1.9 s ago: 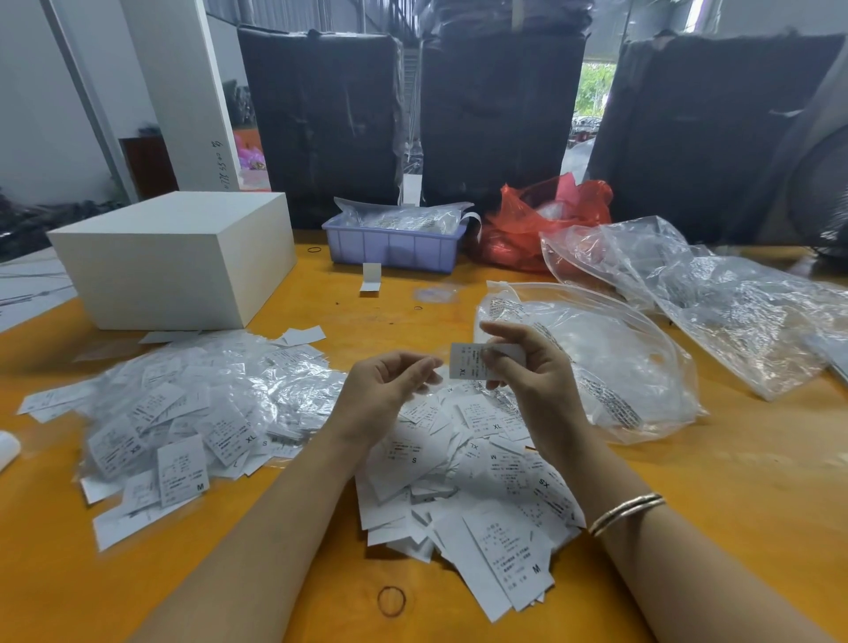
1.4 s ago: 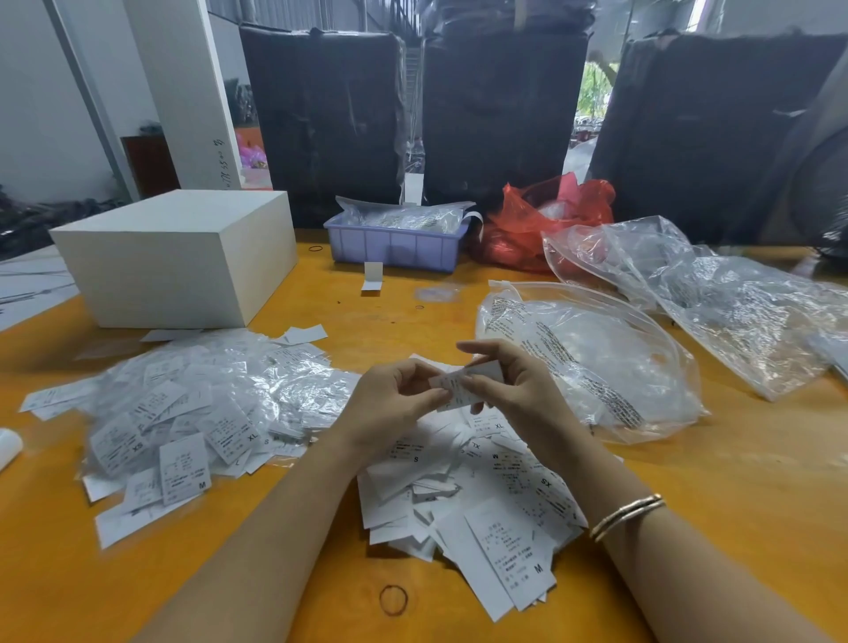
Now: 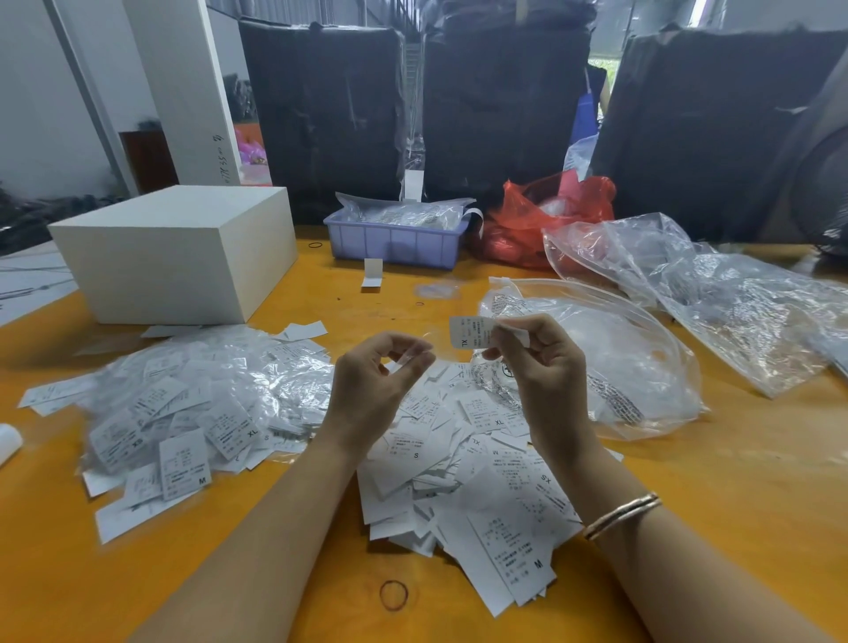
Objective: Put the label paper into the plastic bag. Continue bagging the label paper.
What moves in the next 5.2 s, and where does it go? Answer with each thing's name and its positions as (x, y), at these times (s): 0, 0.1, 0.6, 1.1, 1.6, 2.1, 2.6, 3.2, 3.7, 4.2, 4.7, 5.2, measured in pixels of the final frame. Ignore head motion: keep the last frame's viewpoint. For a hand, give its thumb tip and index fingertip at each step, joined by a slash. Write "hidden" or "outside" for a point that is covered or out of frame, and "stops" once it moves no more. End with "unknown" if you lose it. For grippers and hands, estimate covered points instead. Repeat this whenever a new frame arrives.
white printed paper label: (485, 333) (478, 339) (495, 326) (477, 340) (477, 351) (507, 304) (496, 332) (487, 340) (493, 335) (488, 333) (475, 353) (438, 368)
small clear plastic bag: (421, 346) (422, 346) (420, 350) (420, 348) (429, 345) (427, 342) (422, 351) (420, 346) (430, 362) (429, 358) (432, 361) (435, 368)
right hand: (495, 330)/(496, 329) (488, 336)/(489, 334) (501, 326)/(505, 323) (484, 338)/(490, 339) (465, 356)/(466, 340) (492, 332)/(497, 313) (470, 335)/(475, 325) (462, 343)/(461, 333) (477, 340)/(471, 336) (477, 334)/(473, 328) (460, 359)/(452, 349) (444, 369)/(440, 362)

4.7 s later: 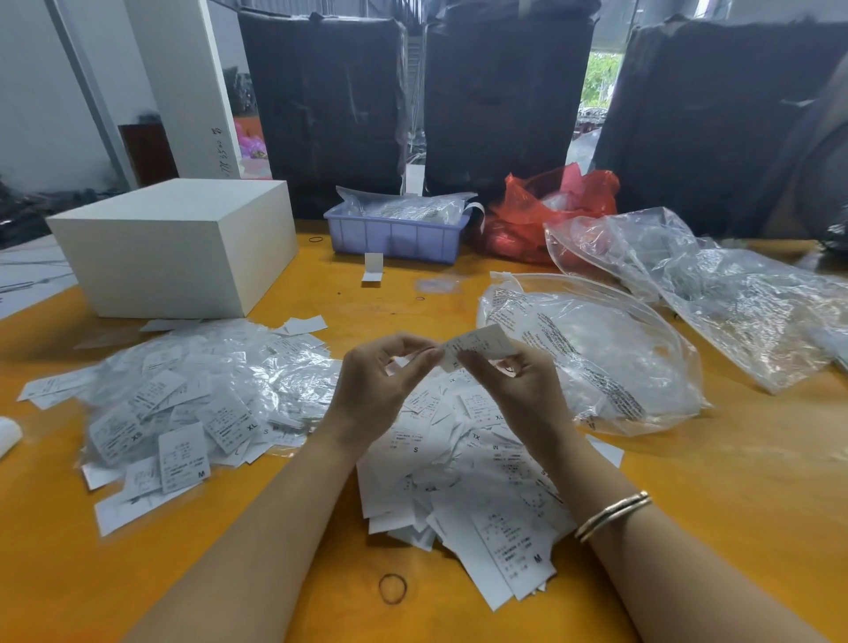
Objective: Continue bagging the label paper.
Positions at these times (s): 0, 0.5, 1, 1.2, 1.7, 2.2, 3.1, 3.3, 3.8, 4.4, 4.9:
white printed paper label: (476, 347) (438, 363) hidden hidden hidden hidden hidden hidden hidden hidden hidden
small clear plastic bag: (432, 355) (435, 363) (333, 348) (341, 378) hidden hidden hidden hidden hidden hidden hidden
small clear plastic bag: hidden hidden hidden hidden hidden hidden (544, 324) (460, 360) (457, 374) (432, 357) (433, 365)
left hand: (442, 353)/(446, 346) (442, 357)/(442, 354) (349, 331)/(345, 328) (331, 355)/(333, 346) (392, 356)/(396, 347) (415, 365)/(428, 362) (427, 354)/(434, 346) (453, 357)/(460, 344) (448, 376)/(460, 366) (443, 368)/(444, 338) (443, 364)/(440, 357)
right hand: (460, 354)/(453, 344) (444, 363)/(440, 357) (574, 324)/(567, 313) (570, 363)/(572, 362) (566, 348)/(566, 353) (574, 334)/(567, 355) (545, 317)/(545, 314) (470, 355)/(469, 355) (493, 333)/(482, 357) (470, 401)/(461, 374) (488, 368)/(490, 371)

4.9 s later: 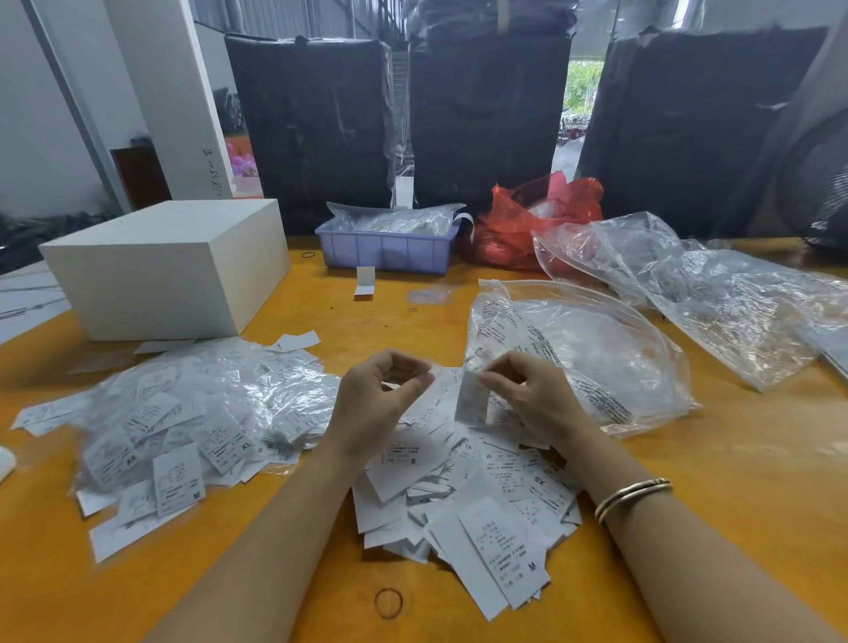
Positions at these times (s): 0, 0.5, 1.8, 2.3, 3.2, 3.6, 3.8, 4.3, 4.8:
white printed paper label: (473, 396) (466, 345) (447, 367) (467, 342) (446, 357) (446, 362) (447, 363) (452, 367) (446, 381)
small clear plastic bag: (424, 377) (414, 361) (412, 360) (411, 356) (403, 351) (410, 359) (413, 360) (418, 371) (421, 377)
left hand: (434, 376)/(430, 369) (419, 366)/(415, 353) (416, 359)/(416, 344) (414, 351)/(415, 344) (407, 348)/(405, 338) (415, 352)/(413, 346) (417, 354)/(416, 346) (422, 370)/(424, 364) (427, 362)/(428, 366)
right hand: (479, 377)/(481, 380) (474, 341)/(477, 345) (457, 363)/(457, 366) (475, 344)/(476, 348) (460, 362)/(457, 365) (462, 366)/(449, 361) (462, 367)/(450, 362) (469, 369)/(452, 360) (458, 383)/(435, 372)

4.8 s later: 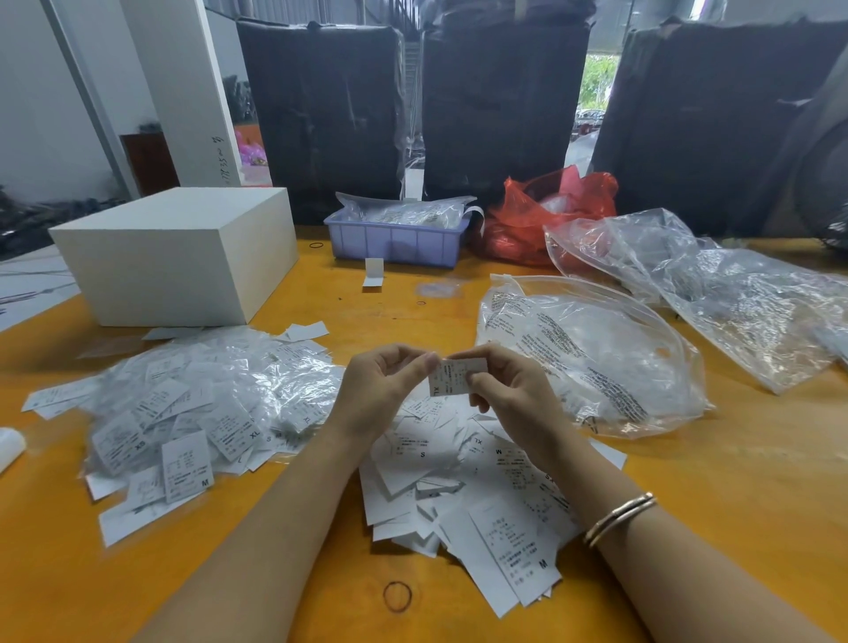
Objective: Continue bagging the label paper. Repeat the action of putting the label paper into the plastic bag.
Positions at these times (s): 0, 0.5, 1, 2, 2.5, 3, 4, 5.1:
white printed paper label: (457, 375) (432, 379) hidden hidden hidden hidden hidden hidden
small clear plastic bag: (432, 370) (430, 379) (331, 357) hidden hidden hidden hidden hidden
small clear plastic bag: hidden hidden hidden hidden (570, 323) (432, 363) (414, 362) (426, 366)
left hand: (438, 355)/(440, 360) (439, 361)/(435, 357) (338, 340)/(336, 329) (417, 369)/(424, 364) (407, 351)/(425, 345) (423, 349)/(420, 354) (404, 355)/(401, 341) (434, 365)/(435, 352)
right hand: (469, 378)/(447, 366) (452, 372)/(451, 368) (572, 334)/(570, 325) (559, 326)/(562, 330) (568, 318)/(564, 315) (459, 354)/(444, 339) (446, 371)/(463, 355) (438, 380)/(449, 383)

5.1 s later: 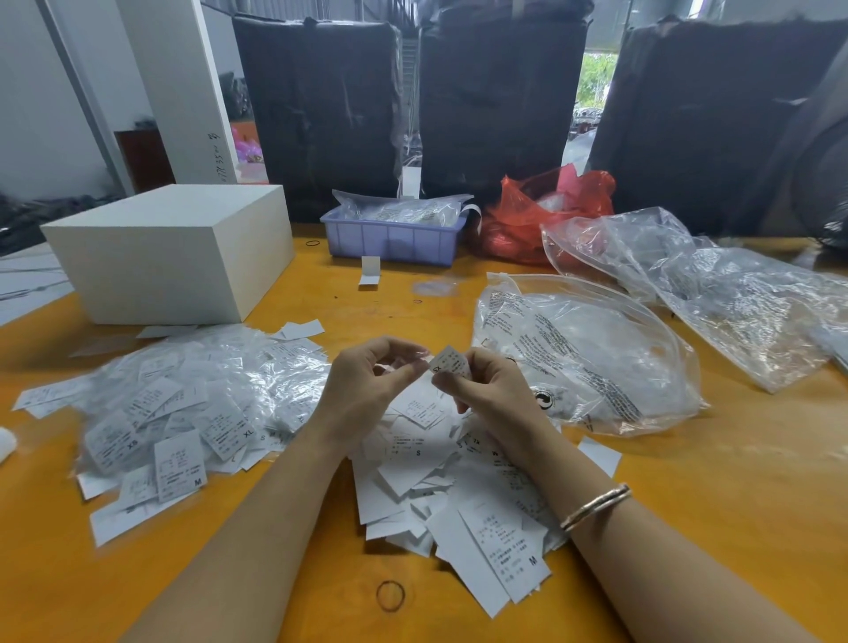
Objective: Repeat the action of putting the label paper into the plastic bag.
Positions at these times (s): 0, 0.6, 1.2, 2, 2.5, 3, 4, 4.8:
white printed paper label: (450, 365) (442, 378) (423, 371) hidden hidden hidden hidden hidden
small clear plastic bag: (420, 365) (421, 374) (423, 371) (336, 363) hidden hidden hidden hidden
small clear plastic bag: hidden hidden hidden hidden (554, 327) (430, 365) (411, 356) (429, 371)
left hand: (428, 363)/(429, 351) (430, 368)/(428, 356) (434, 374)/(432, 360) (337, 349)/(333, 335) (402, 354)/(406, 338) (418, 351)/(418, 354) (410, 346)/(414, 340) (432, 368)/(437, 357)
right hand: (432, 379)/(443, 381) (446, 383)/(442, 378) (443, 375)/(441, 373) (564, 350)/(567, 339) (559, 326)/(557, 313) (447, 356)/(443, 343) (476, 362)/(449, 345) (447, 354)/(437, 368)

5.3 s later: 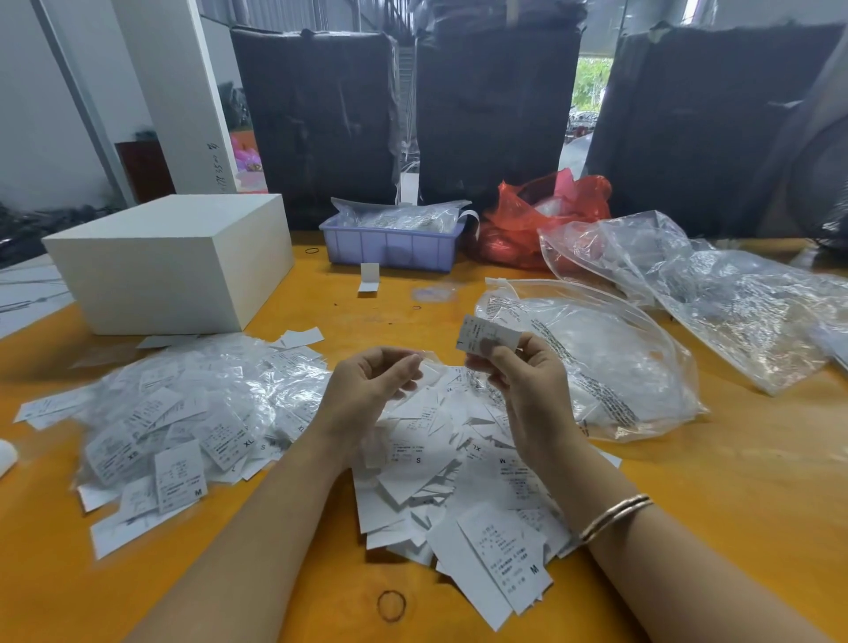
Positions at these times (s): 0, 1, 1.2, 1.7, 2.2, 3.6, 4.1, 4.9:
white printed paper label: (488, 339) (455, 375) (455, 377) (461, 380) (455, 396) (446, 386) (432, 388) hidden
small clear plastic bag: (420, 365) (418, 368) (416, 365) (425, 376) (428, 387) (434, 385) (429, 388) (355, 387)
left hand: (418, 359)/(423, 355) (418, 361)/(420, 358) (414, 355)/(414, 355) (426, 368)/(421, 362) (431, 367)/(424, 369) (433, 374)/(427, 350) (433, 383)/(430, 359) (342, 365)/(351, 337)
right hand: (481, 344)/(487, 337) (448, 381)/(454, 363) (449, 383)/(453, 366) (457, 380)/(455, 361) (441, 380)/(453, 381) (449, 377)/(452, 352) (446, 372)/(440, 365) (557, 324)/(538, 309)

